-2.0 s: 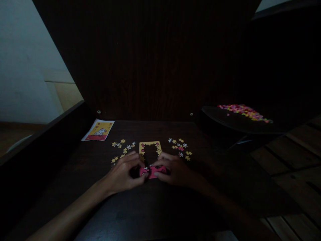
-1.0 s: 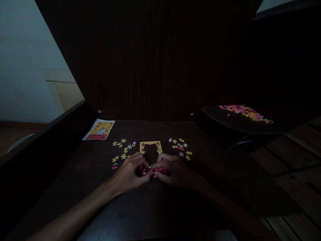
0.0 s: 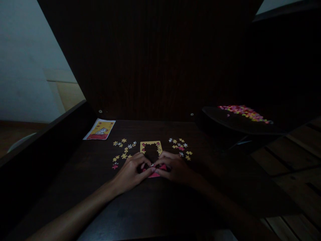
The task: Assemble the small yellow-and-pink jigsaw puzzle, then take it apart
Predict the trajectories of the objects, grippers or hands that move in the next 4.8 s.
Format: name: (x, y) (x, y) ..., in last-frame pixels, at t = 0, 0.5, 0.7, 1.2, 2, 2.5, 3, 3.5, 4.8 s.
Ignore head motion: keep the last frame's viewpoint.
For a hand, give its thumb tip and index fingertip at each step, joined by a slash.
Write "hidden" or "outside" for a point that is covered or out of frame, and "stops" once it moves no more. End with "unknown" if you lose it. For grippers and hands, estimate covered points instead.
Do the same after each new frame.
pink puzzle piece with a white tip: (115, 167) (115, 167) (115, 167) (115, 167) (115, 167) (115, 167) (115, 167) hidden (122, 167)
left hand: (154, 169)/(152, 168) (153, 168)/(155, 167) (152, 172)/(156, 170) (152, 173)/(156, 174) (151, 174)/(153, 176) (151, 174)/(154, 175) (151, 174)/(155, 174) (144, 167)/(150, 165) (122, 169)/(123, 163)
right hand: (156, 171)/(153, 168) (160, 168)/(158, 166) (162, 166)/(160, 163) (163, 167)/(161, 164) (161, 167)/(159, 165) (161, 166)/(158, 166) (163, 158)/(160, 161) (164, 157)/(161, 159) (162, 166)/(158, 168)

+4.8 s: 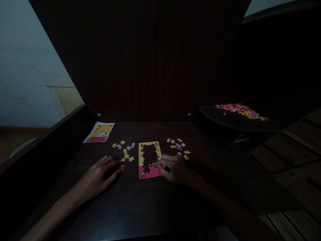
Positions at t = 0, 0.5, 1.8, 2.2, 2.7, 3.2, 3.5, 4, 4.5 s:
pink puzzle piece: (180, 149) (180, 149) (180, 148) (179, 148) (177, 150) (151, 168) (148, 170) stops
left hand: (121, 170)/(123, 165) (117, 161)/(118, 158) (119, 168)/(119, 169) (121, 169)/(121, 171) (123, 171)/(123, 171) (129, 169)/(131, 169) (136, 180)/(145, 174) (137, 182)/(145, 176) (123, 175)/(126, 170)
right hand: (160, 166)/(157, 168) (162, 162)/(159, 164) (180, 149)/(182, 150) (180, 149)/(181, 150) (178, 150)/(178, 151) (152, 176)/(152, 172) (152, 175)/(151, 172) (153, 174)/(151, 175) (153, 177)/(148, 176)

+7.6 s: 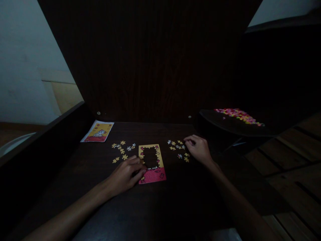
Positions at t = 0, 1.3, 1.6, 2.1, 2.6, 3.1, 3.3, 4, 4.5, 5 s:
white patterned puzzle piece: (178, 147) (178, 147) (178, 147) (178, 147) (178, 147) (178, 147) (178, 147) (178, 147) (178, 148) (172, 151)
left hand: (146, 170)/(147, 175) (147, 181)/(149, 182) (146, 180)/(150, 180) (121, 151)/(129, 139) (129, 149)/(129, 145) (130, 149)/(130, 149) (129, 149)/(130, 149) (120, 147)/(124, 144) (115, 144)/(121, 141) (107, 140)/(111, 138)
right hand: (187, 141)/(183, 142) (185, 145)/(182, 147) (185, 144)/(181, 146) (188, 141)/(184, 143) (187, 142)/(184, 143) (186, 143)/(183, 145) (187, 142)/(184, 144) (180, 148)/(178, 147) (179, 149)/(179, 149) (172, 152)/(171, 152)

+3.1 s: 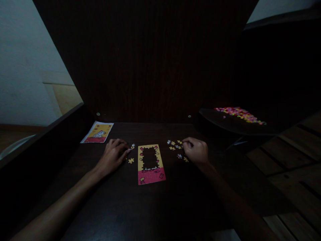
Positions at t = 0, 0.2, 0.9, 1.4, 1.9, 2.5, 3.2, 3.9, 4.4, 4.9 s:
white patterned puzzle piece: (177, 147) (177, 147) (178, 147) (177, 149) (171, 151) (149, 163) (147, 168) stops
white patterned puzzle piece: (128, 150) (128, 150) (128, 150) (128, 150) (128, 150) (128, 150) (128, 150) (128, 150) (129, 150) (147, 165)
left hand: (130, 150)/(129, 150) (128, 150)/(129, 150) (119, 148)/(124, 145) (114, 145)/(120, 142) (107, 141)/(110, 139) (139, 169)/(143, 165) (141, 176)/(147, 169) (134, 159)/(137, 155) (130, 152)/(129, 150) (148, 168)/(148, 165)
right hand: (186, 143)/(182, 145) (187, 142)/(184, 144) (179, 148)/(178, 148) (179, 149)/(179, 149) (171, 152)/(171, 152) (152, 164)/(150, 164) (149, 166)/(146, 166) (157, 166)/(149, 167) (160, 162)/(154, 164) (160, 162)/(154, 165)

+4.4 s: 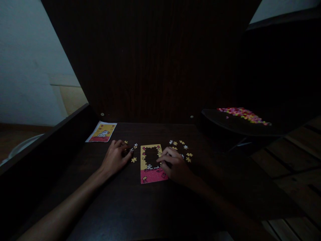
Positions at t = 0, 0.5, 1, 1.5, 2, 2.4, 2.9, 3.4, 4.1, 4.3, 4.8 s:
white patterned puzzle piece: (132, 149) (150, 164) (150, 166) stops
white-and-yellow puzzle piece: (122, 147) (122, 147) (122, 147) (122, 147) (122, 147) (122, 147) (122, 147) (122, 147) (122, 148) (128, 148) (152, 165)
left hand: (133, 151)/(132, 149) (150, 167)/(151, 164) (147, 174)/(148, 171) (147, 175)/(147, 172) (147, 175)/(147, 172) (139, 162)/(139, 159) (118, 148)/(119, 143) (119, 148)/(121, 144) (124, 147)/(120, 149) (130, 149)/(128, 149) (149, 167)/(149, 167)
right hand: (163, 161)/(157, 163) (162, 161)/(157, 164) (159, 170)/(151, 171) (160, 169)/(152, 170) (162, 166)/(154, 168) (166, 157)/(160, 159) (170, 153)/(164, 156) (170, 153)/(165, 156) (168, 154)/(164, 157) (165, 157)/(160, 159) (156, 167)/(153, 167)

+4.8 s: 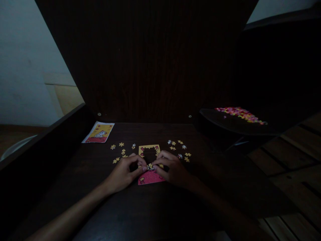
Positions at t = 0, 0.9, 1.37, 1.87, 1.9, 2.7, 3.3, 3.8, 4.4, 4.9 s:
left hand: (147, 168)/(147, 168) (149, 176)/(156, 167) (149, 178)/(157, 169) (150, 177)/(157, 166) (149, 176)/(156, 165) (144, 176)/(144, 151) (144, 178)/(142, 148) (144, 179)/(142, 148) unknown
right hand: (154, 167)/(151, 168) (160, 164)/(159, 166) (161, 166)/(158, 167) (161, 167)/(157, 169) (161, 167)/(157, 168) (160, 163)/(155, 157) (158, 179)/(158, 144) stops

